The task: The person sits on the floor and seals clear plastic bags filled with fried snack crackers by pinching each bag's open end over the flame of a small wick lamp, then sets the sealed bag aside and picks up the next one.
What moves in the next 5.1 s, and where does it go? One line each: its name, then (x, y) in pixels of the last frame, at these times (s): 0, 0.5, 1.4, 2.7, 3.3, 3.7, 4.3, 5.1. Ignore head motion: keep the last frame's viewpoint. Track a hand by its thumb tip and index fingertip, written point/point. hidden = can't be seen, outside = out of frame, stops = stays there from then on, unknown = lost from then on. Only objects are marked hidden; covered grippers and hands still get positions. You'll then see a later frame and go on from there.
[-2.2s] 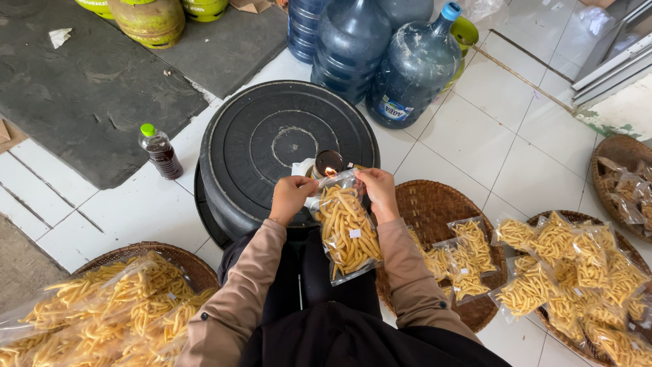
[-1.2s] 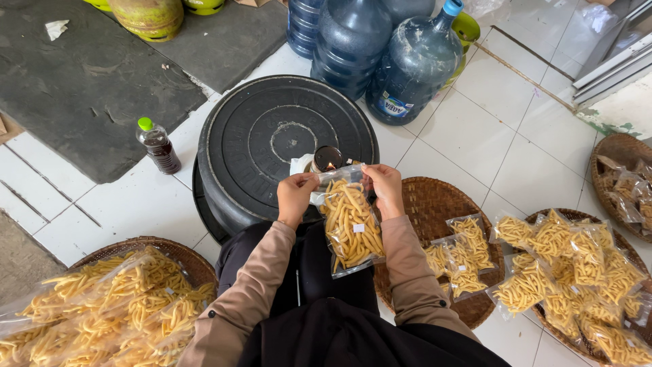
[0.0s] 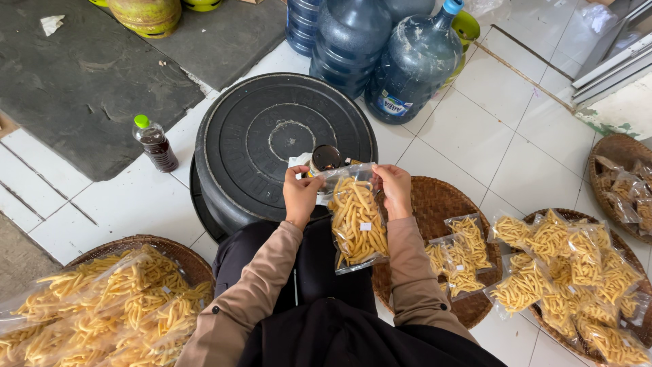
clear bag of yellow snack sticks: (357, 218) (361, 219) (367, 219) (361, 218) (352, 219) (348, 220) (341, 223) (329, 234)
left hand: (323, 173)/(308, 166) (327, 173)/(310, 167) (335, 170)/(314, 170) (324, 170)/(304, 172) (312, 173)/(293, 174) (306, 174)/(287, 177) (295, 180)/(284, 176) (325, 228)/(331, 221)
right hand: (373, 161)/(372, 167) (379, 163)/(378, 167) (388, 164)/(387, 169) (378, 161)/(378, 166) (366, 160)/(366, 166) (360, 161)/(362, 167) (352, 163)/(353, 169) (309, 268)/(301, 223)

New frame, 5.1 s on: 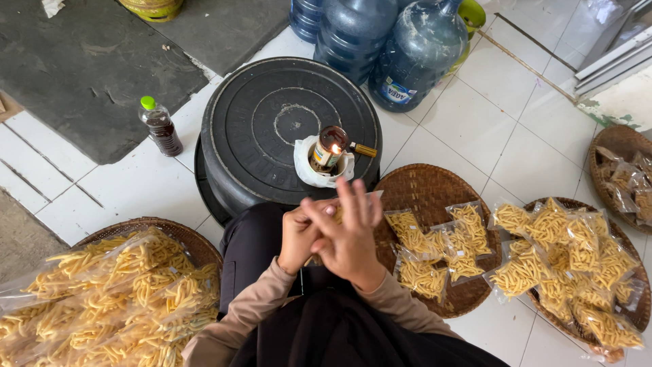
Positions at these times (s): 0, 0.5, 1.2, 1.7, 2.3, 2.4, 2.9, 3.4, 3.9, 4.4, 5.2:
clear bag of yellow snack sticks: (334, 216) (335, 239) (337, 228) (337, 222) (341, 228) (342, 228) (353, 217) (364, 213) (364, 214) (360, 215) (356, 216)
left hand: (330, 210)/(336, 203) (328, 221)/(334, 213) (327, 182)/(331, 181) (313, 173)/(317, 174) (322, 181)/(326, 180) (327, 181)/(328, 179) (328, 166)/(330, 172) (329, 166)/(335, 169) (325, 168)/(334, 170) (319, 167)/(328, 171) (313, 170)/(322, 173)
right hand: (317, 245)/(308, 202) (359, 216)/(374, 191) (354, 179)/(348, 178) (345, 163)/(343, 167) (342, 179)/(338, 179) (344, 177)/(341, 178) (351, 161)/(347, 164) (358, 156)/(356, 162) (357, 158)/(354, 162) (351, 157)/(349, 160) (344, 160)/(340, 161)

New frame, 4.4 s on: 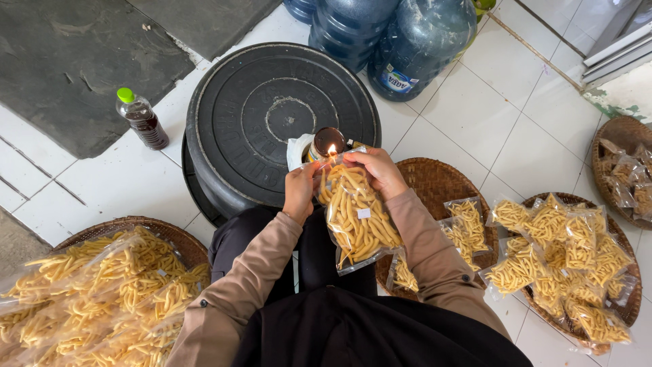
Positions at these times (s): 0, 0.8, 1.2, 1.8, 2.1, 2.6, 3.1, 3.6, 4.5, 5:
clear bag of yellow snack sticks: (357, 213) (352, 214) (348, 217) (342, 219) (340, 222) (317, 240) (313, 254) (316, 289) (310, 288) (311, 298)
left hand: (314, 162)/(324, 166) (308, 166)/(317, 169) (304, 169)/(312, 171) (298, 171)/(307, 175) (295, 173)/(306, 177) (284, 196)/(300, 194) (293, 229)/(307, 222) (316, 262)/(318, 258) (308, 271)/(301, 248) (309, 285)/(309, 274)
right hand: (348, 152)/(346, 155) (341, 156)/(336, 157) (338, 158)/(332, 159) (330, 159)/(330, 164) (327, 164)/(322, 165) (328, 186)/(326, 170) (337, 223)/(346, 195) (321, 270)/(325, 260) (329, 282)/(328, 263) (321, 290)/(333, 279)

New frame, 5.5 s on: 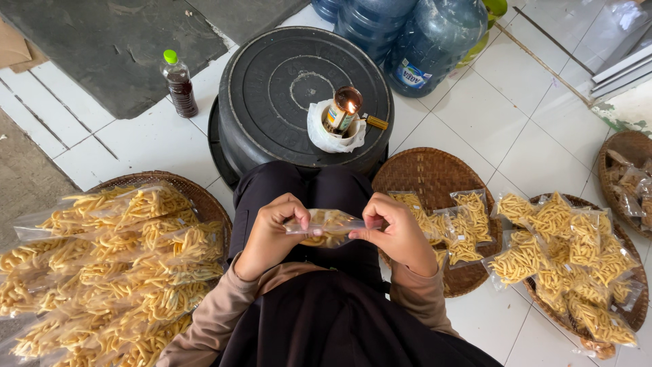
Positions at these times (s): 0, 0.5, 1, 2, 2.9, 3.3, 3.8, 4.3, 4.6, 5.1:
clear bag of yellow snack sticks: (326, 228) (386, 222) (453, 223) (459, 235) stops
clear bag of yellow snack sticks: hidden hidden (183, 248) (318, 207) (323, 205) (329, 208) (336, 220) (333, 229) (329, 229) (335, 237)
left hand: (319, 232)/(304, 230) (317, 218)/(317, 215) (198, 240)/(169, 226) (303, 189)/(273, 160) (288, 208)/(278, 165) (319, 205)/(292, 170) (340, 215)/(341, 189) (323, 199)/(326, 192) (318, 202)/(321, 191) (343, 221)/(333, 210)
right hand: (350, 235)/(373, 227) (430, 202)/(431, 202) (470, 219)/(475, 222) (325, 217)/(318, 181) (359, 216)/(327, 192) (344, 251)/(333, 185) (349, 239)/(351, 176) (363, 205)/(352, 198) (372, 203)/(353, 203) (363, 210)/(348, 210)

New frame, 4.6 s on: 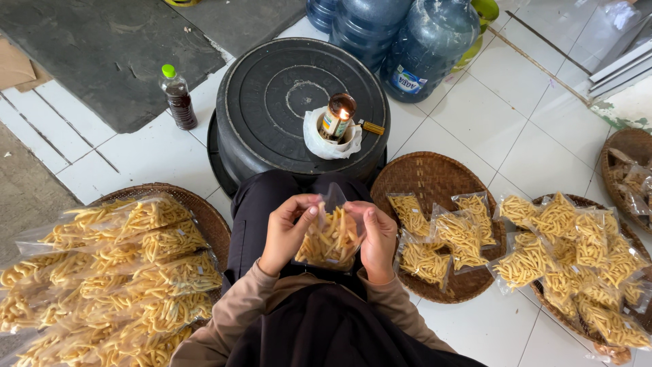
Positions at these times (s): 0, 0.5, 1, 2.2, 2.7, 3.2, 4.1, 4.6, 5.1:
clear bag of yellow snack sticks: (328, 236) (334, 243) (336, 246) (328, 244) (331, 247) (327, 248) (326, 247) (332, 246) (335, 256)
left hand: (316, 209)/(319, 198) (341, 227)/(332, 216) (325, 216)/(324, 215) (304, 207)/(302, 205) (317, 222)/(322, 226) (304, 218)/(309, 216) (311, 220)/(309, 214) (318, 229)/(321, 215) (331, 235)/(328, 233)
right hand: (370, 208)/(351, 209) (361, 216)/(346, 216) (369, 212)/(354, 211) (371, 216)/(366, 210) (373, 221)/(372, 195) (365, 221)/(368, 202) (353, 220)/(355, 218) (353, 223)/(356, 221) (339, 239)/(343, 234)

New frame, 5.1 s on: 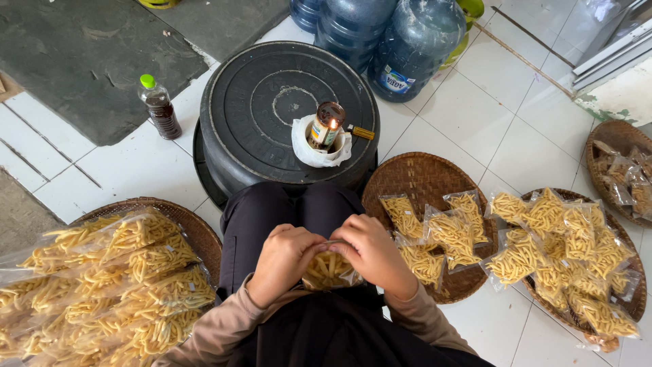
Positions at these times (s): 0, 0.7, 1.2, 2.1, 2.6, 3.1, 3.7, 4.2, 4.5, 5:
clear bag of yellow snack sticks: (329, 267) (326, 273) (329, 275) (324, 276) (328, 278) (339, 257) (338, 240) (334, 222) (328, 204) (324, 200)
left hand: (324, 246)/(321, 244) (320, 254)/(321, 252) (320, 249)/(321, 245) (303, 259)/(299, 261) (309, 278)/(302, 242) (330, 226)/(329, 228) (340, 183)/(335, 185) (329, 160)/(329, 164) (322, 143)/(323, 146) (319, 139)/(319, 143)
right hand: (332, 250)/(336, 244) (339, 251)/(332, 250) (346, 244)/(330, 244) (348, 243)/(336, 249) (349, 249)/(335, 252) (359, 209)/(355, 215) (362, 169)/(364, 171) (345, 160)/(339, 162) (336, 143)/(332, 146) (333, 141)/(332, 145)

